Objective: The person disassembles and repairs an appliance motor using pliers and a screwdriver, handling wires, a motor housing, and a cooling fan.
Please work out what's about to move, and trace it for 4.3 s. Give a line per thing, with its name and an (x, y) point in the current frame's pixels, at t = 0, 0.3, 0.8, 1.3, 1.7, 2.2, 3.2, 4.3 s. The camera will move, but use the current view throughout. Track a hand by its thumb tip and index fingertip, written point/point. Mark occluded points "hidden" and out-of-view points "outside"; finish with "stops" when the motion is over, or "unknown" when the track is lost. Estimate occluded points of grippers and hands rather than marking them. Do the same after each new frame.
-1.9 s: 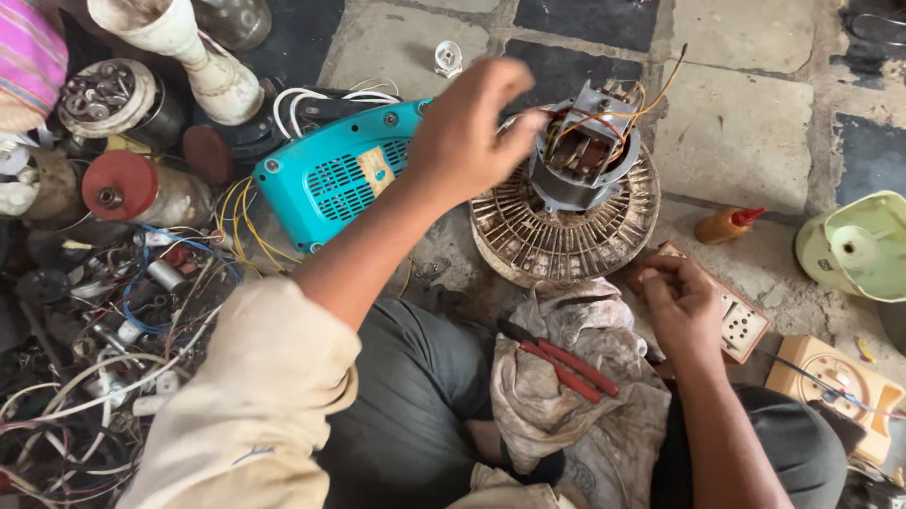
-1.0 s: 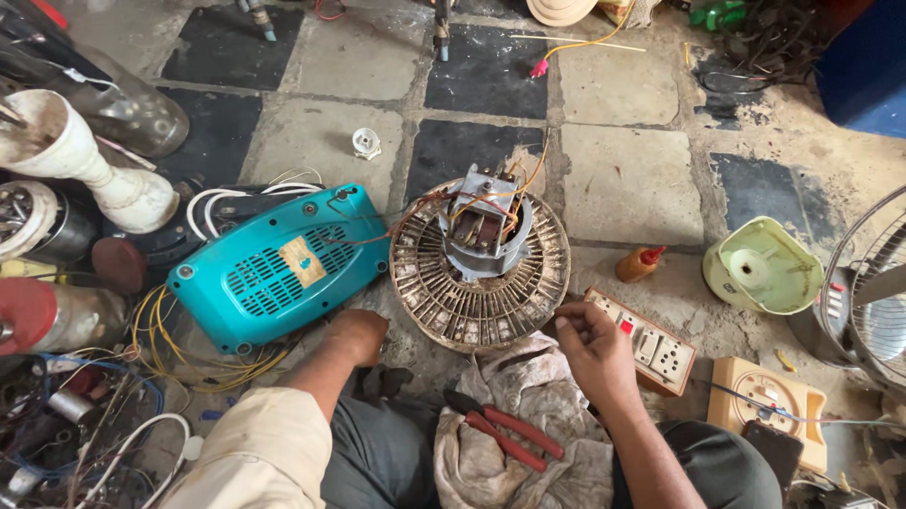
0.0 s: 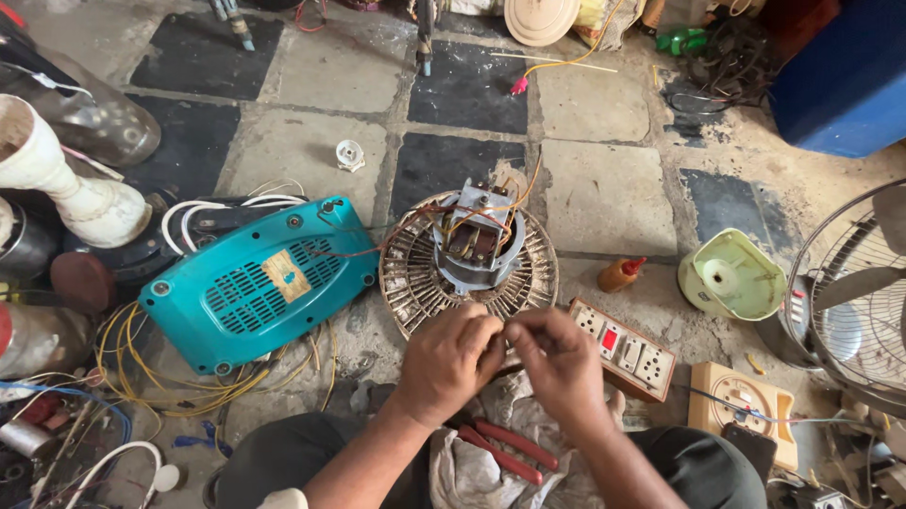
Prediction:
grey electric motor with wires: (477, 236) (469, 237) (463, 233) (466, 233) (458, 236) (446, 230) (435, 240) (440, 251)
left hand: (502, 338)/(492, 325) (450, 291)/(418, 258) (443, 291)/(418, 252) (443, 291)/(420, 252) (462, 291)/(418, 256) (464, 293)/(429, 272) (430, 287)/(417, 259) (431, 294)/(436, 256)
right hand: (512, 331)/(514, 325) (505, 258)/(503, 251) (493, 263)/(494, 251) (501, 265)/(505, 263) (504, 274)/(506, 262) (437, 277)/(429, 260) (419, 279)/(432, 261) (426, 279)/(440, 256)

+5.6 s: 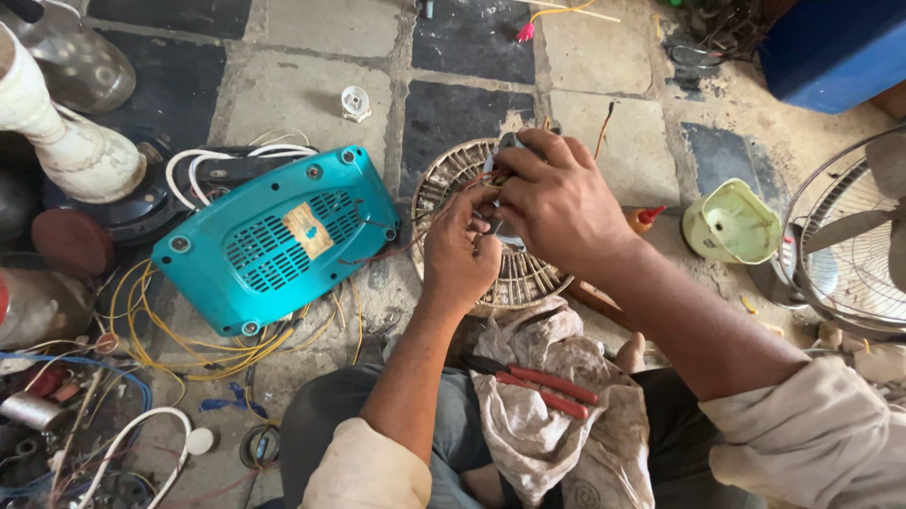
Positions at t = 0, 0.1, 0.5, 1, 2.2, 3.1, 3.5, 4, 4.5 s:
grey electric motor with wires: (505, 184) (507, 179) (517, 177) (534, 177) (526, 169) (533, 165) stops
red-handled pliers: (534, 385) (534, 385) (534, 385) (534, 385) (511, 376) (586, 292) (608, 298) (584, 321) (637, 192)
left hand: (485, 232)/(497, 192) (486, 231)/(498, 190) (495, 225)/(499, 189) (509, 207)/(503, 201) (503, 202)/(496, 198) (510, 198)/(502, 190) stops
right hand: (498, 216)/(506, 194) (494, 213)/(503, 192) (522, 216)/(524, 181) (596, 340)/(596, 320) (521, 383)/(512, 360) (578, 299)/(558, 293) (595, 317)/(593, 313) (587, 344)/(583, 307) (674, 196)/(654, 184)

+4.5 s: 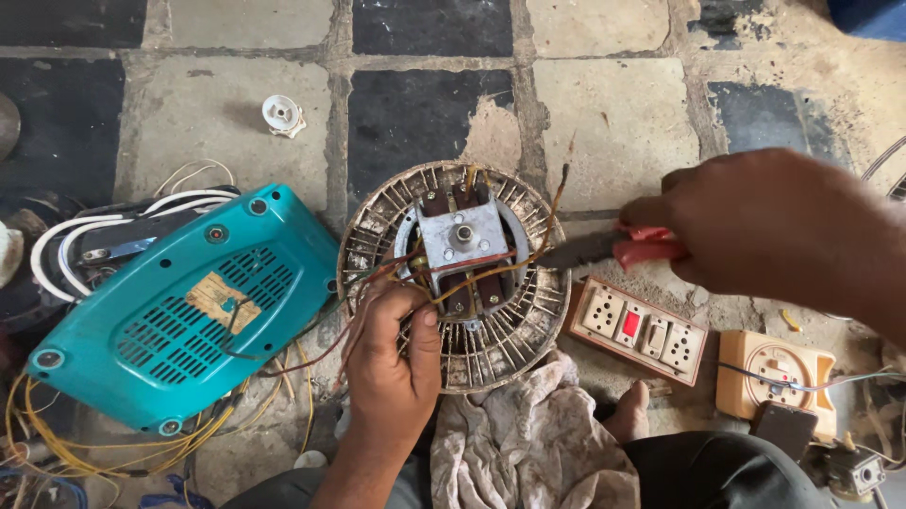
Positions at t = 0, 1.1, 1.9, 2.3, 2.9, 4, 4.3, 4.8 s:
grey electric motor with wires: (463, 250) (462, 240) (456, 242) (454, 243) (459, 252) (452, 293) (428, 309) (433, 342)
red-handled pliers: (623, 247) (556, 350) (581, 355) (580, 367) (537, 394) (574, 289) (552, 291) (542, 285)
dirty beige rag: (527, 445) (527, 445) (527, 445) (527, 445) (527, 445) (527, 445) (527, 445) (649, 433)
left hand: (429, 305)/(421, 300) (439, 298)/(429, 289) (422, 287)/(409, 273) (412, 285)/(407, 272) (408, 283)/(405, 274) (418, 298)/(403, 287) (410, 307)/(394, 294) (422, 356)/(414, 329)
right hand: (673, 260)/(648, 234) (545, 334)/(533, 329) (554, 371)/(564, 355) (567, 405)/(568, 375) (523, 448)/(531, 412) (564, 347)/(580, 275) (557, 329)/(574, 280) (632, 498)/(627, 463)

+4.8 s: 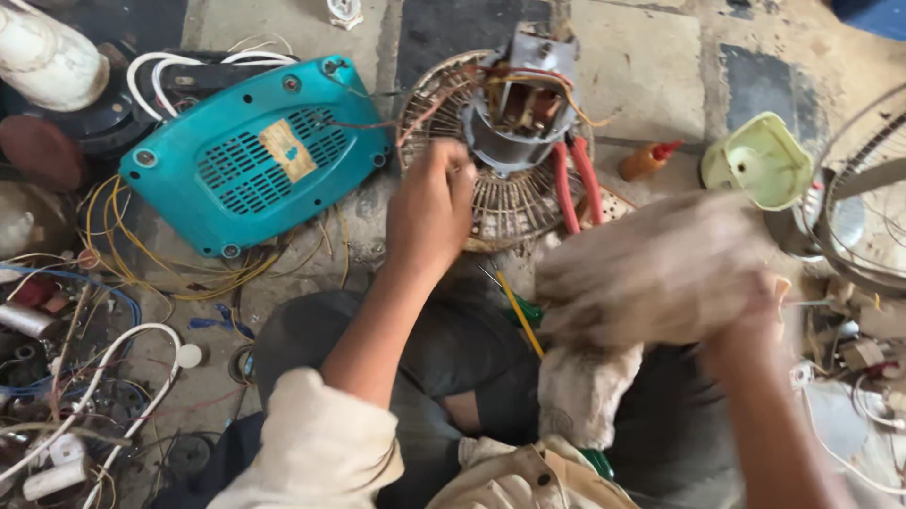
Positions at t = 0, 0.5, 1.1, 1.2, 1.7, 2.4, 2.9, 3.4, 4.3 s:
grey electric motor with wires: (524, 102) (524, 102) (510, 69) (506, 61) (491, 77) (491, 75) (481, 76) stops
dirty beige rag: (637, 290) (571, 378) (496, 328) stops
green-handled screwdriver: (524, 310) (527, 291) (531, 272) (539, 272) (515, 7) outside outside outside outside
left hand: (479, 171)/(471, 156) (507, 322)/(506, 310) (446, 101)/(446, 83) (448, 98)/(445, 79) (461, 105)/(460, 87) (463, 102)/(459, 93) (459, 102)/(457, 92) (459, 102)/(456, 90) (471, 118)/(463, 77)
right hand: (618, 335)/(615, 316) (617, 272)/(592, 271) (527, 284)/(526, 259) (529, 283)/(525, 259) (549, 51)/outside (508, 8)/outside (471, 18)/outside (456, 21)/outside (481, 13)/outside

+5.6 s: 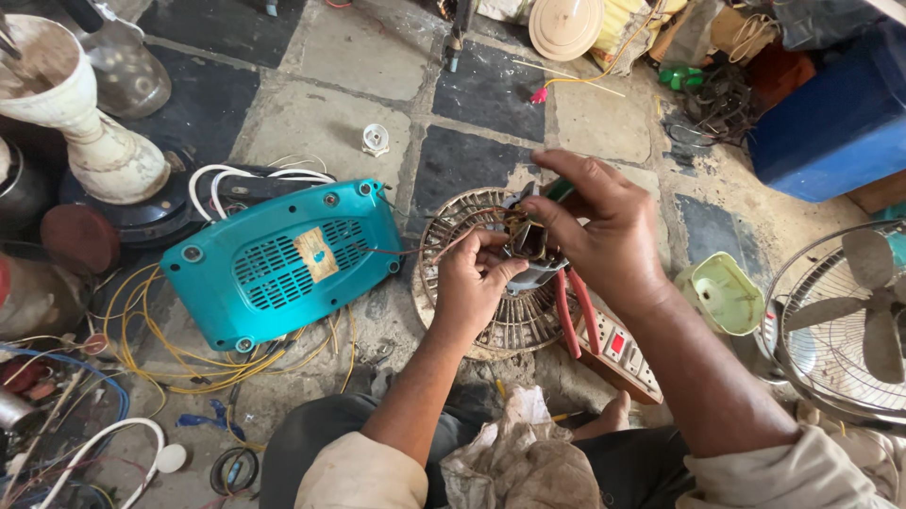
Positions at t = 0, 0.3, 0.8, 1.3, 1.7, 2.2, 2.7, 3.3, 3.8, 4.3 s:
left hand: (525, 262)/(507, 244) (525, 261)/(507, 243) (528, 253)/(511, 233) (351, 253)/(350, 242) (359, 239)/(358, 229) (386, 243)/(392, 229) (417, 248)/(425, 219) (407, 243)/(420, 215) (270, 223)/(259, 192) (316, 221)/(315, 191)
right hand: (532, 206)/(537, 156) (539, 195)/(546, 155) (545, 204)/(549, 143) (432, 377)/(413, 363) (382, 370)/(378, 355) (362, 360)/(369, 349) (353, 370)/(357, 351) (379, 378)/(380, 376) (365, 354)/(356, 336) (348, 391)/(353, 360)

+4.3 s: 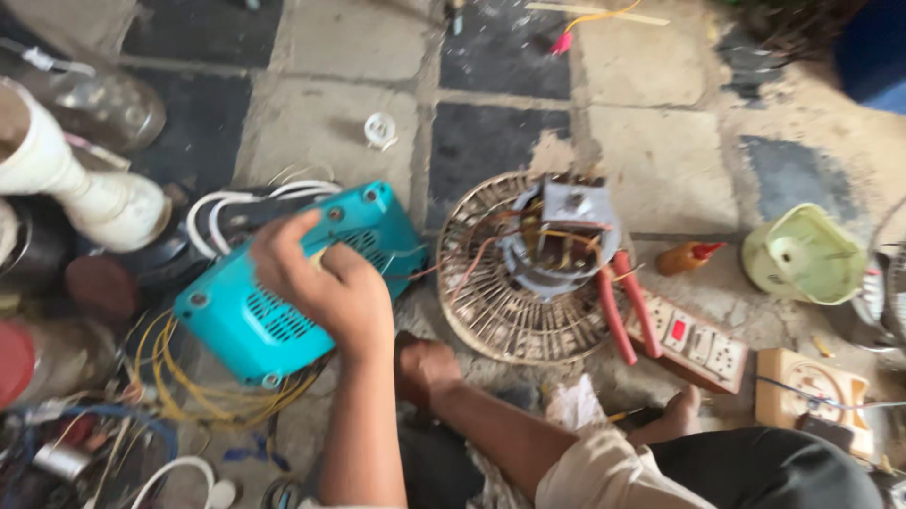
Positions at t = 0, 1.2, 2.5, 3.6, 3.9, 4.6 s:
grey electric motor with wires: (562, 238) (566, 208) (566, 214) (563, 218) (561, 222) (551, 216)
green-handled screwdriver: hidden hidden (663, 215) (652, 209) (718, 181) (575, 372)
left hand: (326, 248)/(318, 217) (590, 290)/(506, 216) (599, 261)/(542, 189) (601, 261)/(541, 185) (597, 262)/(555, 183) (492, 318)/(509, 313)
right hand: (400, 395)/(401, 362) (637, 328)/(634, 319) (632, 216)/(626, 205) (639, 195)/(637, 185) (688, 163)/(690, 157) (557, 370)/(559, 349)

